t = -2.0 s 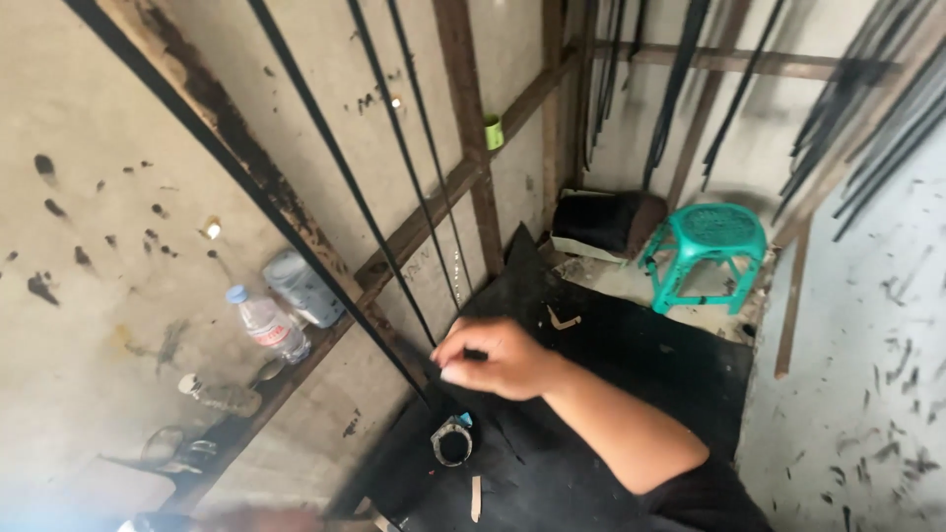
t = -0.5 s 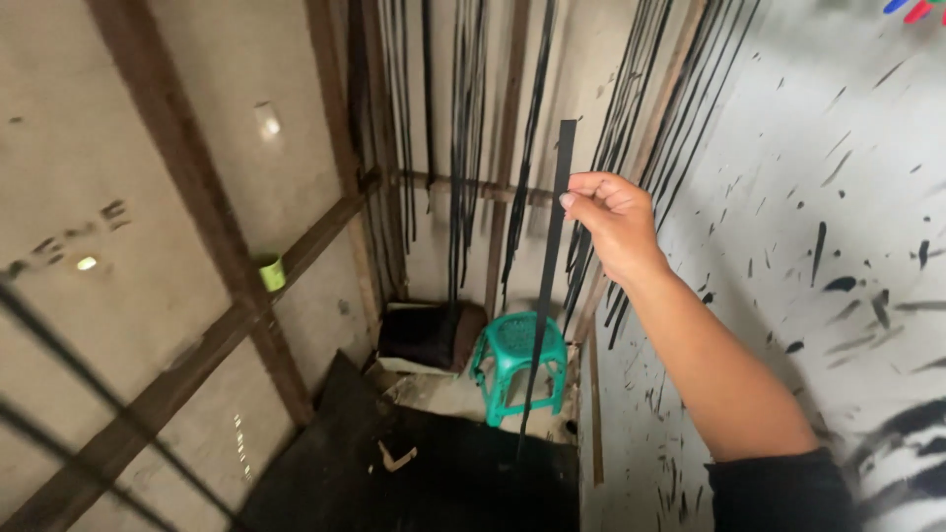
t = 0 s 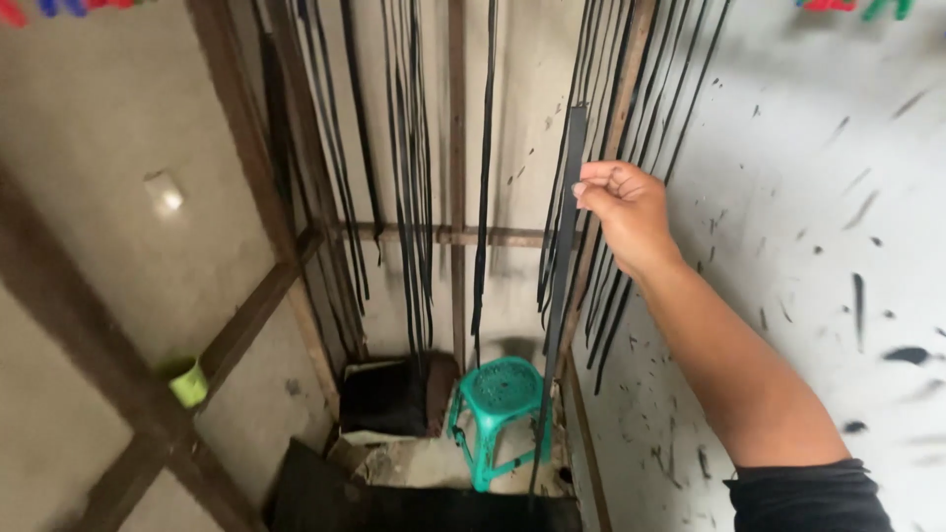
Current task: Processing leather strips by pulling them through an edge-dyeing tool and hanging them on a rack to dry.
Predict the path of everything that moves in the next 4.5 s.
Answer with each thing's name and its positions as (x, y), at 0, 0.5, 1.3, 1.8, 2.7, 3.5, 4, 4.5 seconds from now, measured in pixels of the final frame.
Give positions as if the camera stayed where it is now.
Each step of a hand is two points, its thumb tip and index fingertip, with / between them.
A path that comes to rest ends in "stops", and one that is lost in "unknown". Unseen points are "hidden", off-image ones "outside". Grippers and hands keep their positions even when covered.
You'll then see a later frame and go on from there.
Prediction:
black leather strip: (559, 296) (532, 205) (518, 122) (521, 115) (523, 105) (500, 107) (488, 106) (484, 116)
right hand: (578, 189)/(582, 173) (557, 92)/(555, 84) (532, 24)/(530, 12) (534, 18)/(535, 4) (519, 11)/outside (509, 11)/outside (502, 70)/(486, 57) (497, 113)/(486, 97)

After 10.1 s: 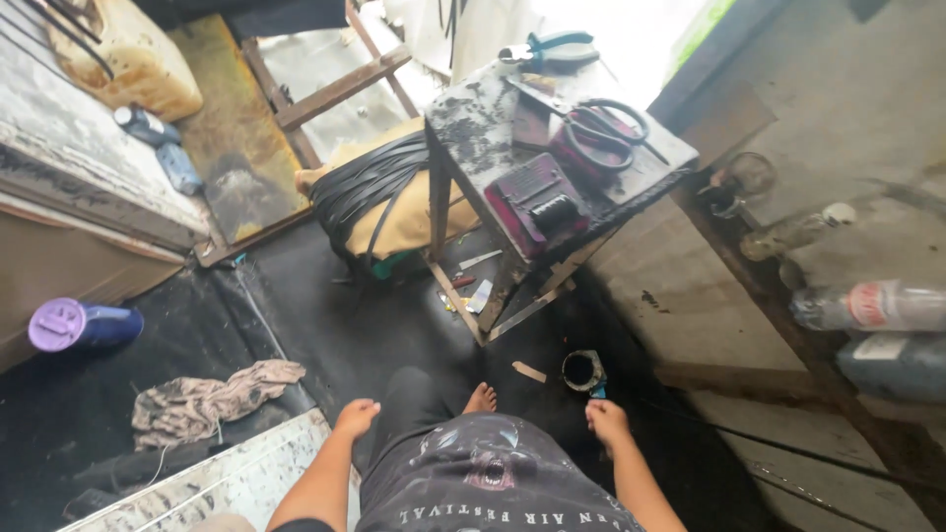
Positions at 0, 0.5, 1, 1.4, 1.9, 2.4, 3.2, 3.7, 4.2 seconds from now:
black leather strip: hidden hidden hidden hidden (364, 188) (376, 189) (403, 191) (415, 226) (454, 266)
left hand: (385, 400)/(378, 398) (385, 252)/(379, 248) (391, 199)/(385, 187) (378, 198)/(378, 193) (372, 179)/(376, 189) (375, 180)/(387, 182) (380, 84)/(392, 93) (393, 103)/(405, 119) (445, 254)/(435, 266)
right hand: (588, 412)/(585, 405) (556, 468)/(554, 473) (467, 441)/(472, 443) (458, 449)/(465, 452) (454, 414)/(462, 417) (368, 218)/(377, 208) (425, 332)/(419, 345) (433, 360)/(434, 357) (467, 277)/(471, 265)

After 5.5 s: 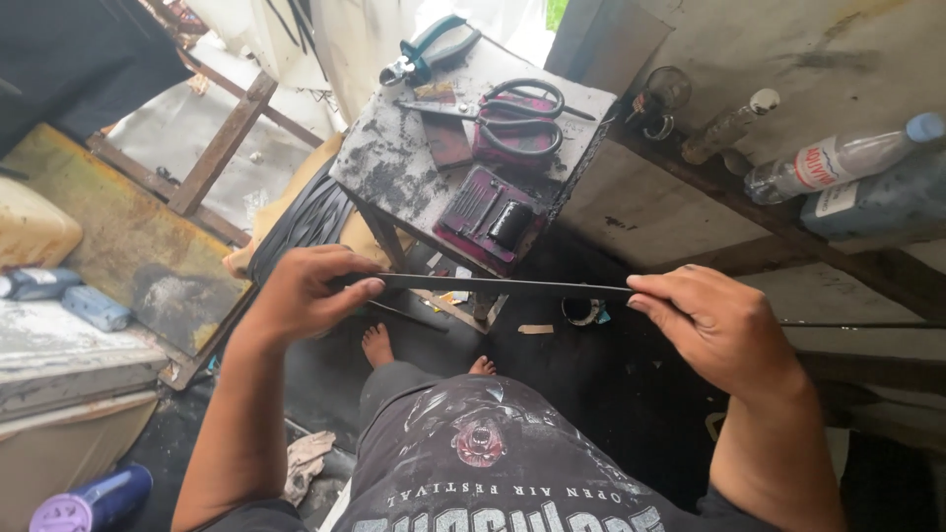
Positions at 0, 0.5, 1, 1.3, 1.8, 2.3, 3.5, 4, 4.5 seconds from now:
black leather strip: (506, 285) (471, 191) (582, 83) (580, 116) (540, 138) (442, 116) (397, 152) (428, 174) (465, 198)
left hand: (382, 288)/(385, 273) (348, 166)/(349, 162) (418, 117)/(421, 107) (413, 107)/(432, 97) (411, 115)/(409, 100) (353, 75)/(367, 68) (325, 91)/(316, 115) (359, 121)/(354, 139) (397, 156)/(392, 164)
right hand: (630, 307)/(630, 285) (590, 259)/(590, 256) (560, 223)/(564, 210) (537, 224)/(549, 215) (516, 224)/(525, 220) (510, 217)/(523, 222) (515, 219)/(497, 216) (540, 236)/(525, 231) (580, 255)/(565, 253)

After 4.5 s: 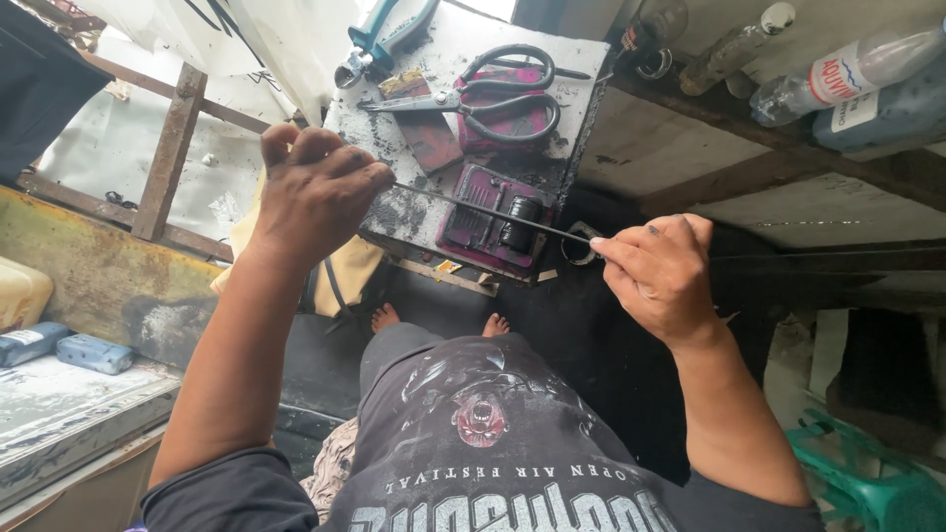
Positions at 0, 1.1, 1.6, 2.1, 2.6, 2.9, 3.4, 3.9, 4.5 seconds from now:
black leather strip: (473, 207) (519, 225) (524, 231) (545, 251) (478, 207) (471, 208) (486, 214) (535, 228) (566, 237)
left hand: (386, 170)/(382, 181) (471, 210)/(472, 216) (501, 216)/(498, 228) (523, 245)/(530, 243) (358, 185)/(370, 174) (355, 169)/(348, 177) (404, 186)/(400, 193) (464, 206)/(466, 209) (519, 227)/(516, 224)
right hand: (612, 247)/(596, 249) (708, 274)/(688, 274) (725, 282)/(710, 281) (586, 262)/(575, 250) (554, 225)/(533, 217) (536, 222)/(510, 222) (587, 238)/(560, 237) (650, 260)/(624, 263) (680, 271)/(667, 266)

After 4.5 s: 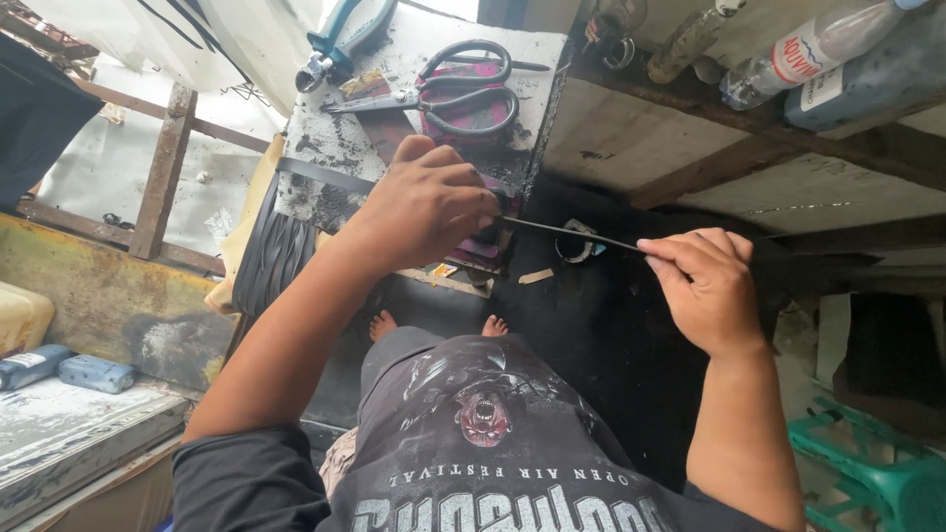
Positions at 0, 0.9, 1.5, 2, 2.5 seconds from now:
black leather strip: (540, 226) (489, 214) (443, 200) (480, 210) (528, 217)
left hand: (490, 218)/(487, 215) (422, 206)/(427, 188) (362, 175)/(360, 183) (403, 187)/(402, 196) (450, 203)/(455, 211)
right hand: (656, 254)/(643, 250) (582, 236)/(568, 224) (544, 220)/(516, 217) (588, 229)/(559, 227) (646, 232)/(607, 236)

